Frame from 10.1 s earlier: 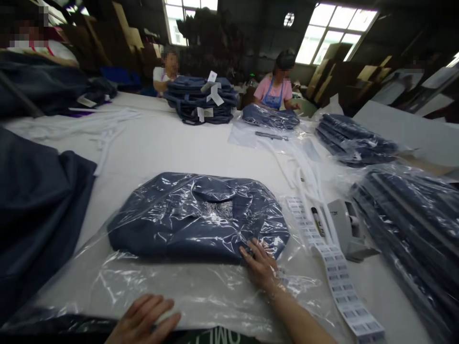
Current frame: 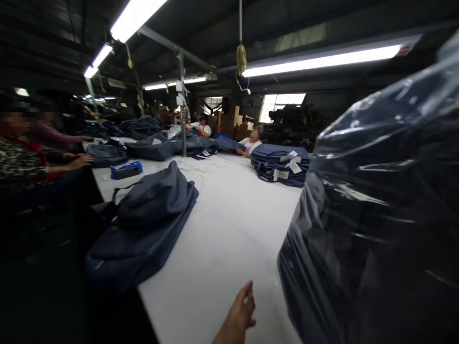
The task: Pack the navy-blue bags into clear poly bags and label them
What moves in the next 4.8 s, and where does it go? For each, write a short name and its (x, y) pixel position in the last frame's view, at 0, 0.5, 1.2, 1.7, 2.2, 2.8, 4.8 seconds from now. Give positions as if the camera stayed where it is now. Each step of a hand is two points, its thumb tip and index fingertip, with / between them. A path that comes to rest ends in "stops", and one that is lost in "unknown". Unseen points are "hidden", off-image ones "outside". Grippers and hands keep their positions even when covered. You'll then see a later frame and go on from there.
navy-blue bag in clear poly bag: hidden (245, 301) (245, 342) outside outside outside hidden

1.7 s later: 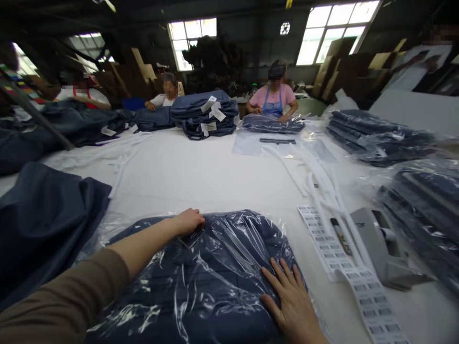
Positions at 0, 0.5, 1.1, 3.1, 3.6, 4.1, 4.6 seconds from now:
navy-blue bag in clear poly bag: (201, 279) (194, 287) (190, 285) (341, 332) stops
strip of white barcode labels: (344, 272) (344, 272) (344, 272) (350, 277) (364, 289) (367, 288) (372, 291)
left hand: (197, 224)/(202, 230) (180, 225)/(193, 228) (190, 236)/(195, 232) unknown
right hand: (264, 293)/(262, 269) (194, 275)/(191, 274) (180, 260)/(182, 262) outside outside outside outside

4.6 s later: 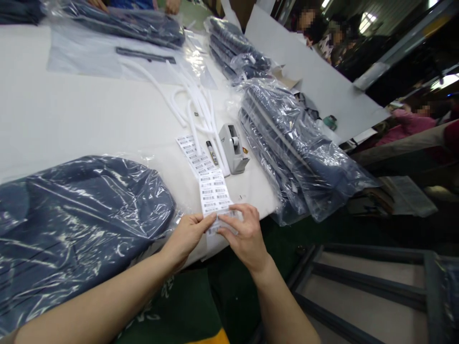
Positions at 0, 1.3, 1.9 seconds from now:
strip of white barcode labels: (208, 183) (153, 189) (153, 189)
left hand: (220, 214)/(221, 222) outside outside
right hand: (221, 225)/(222, 214) outside outside

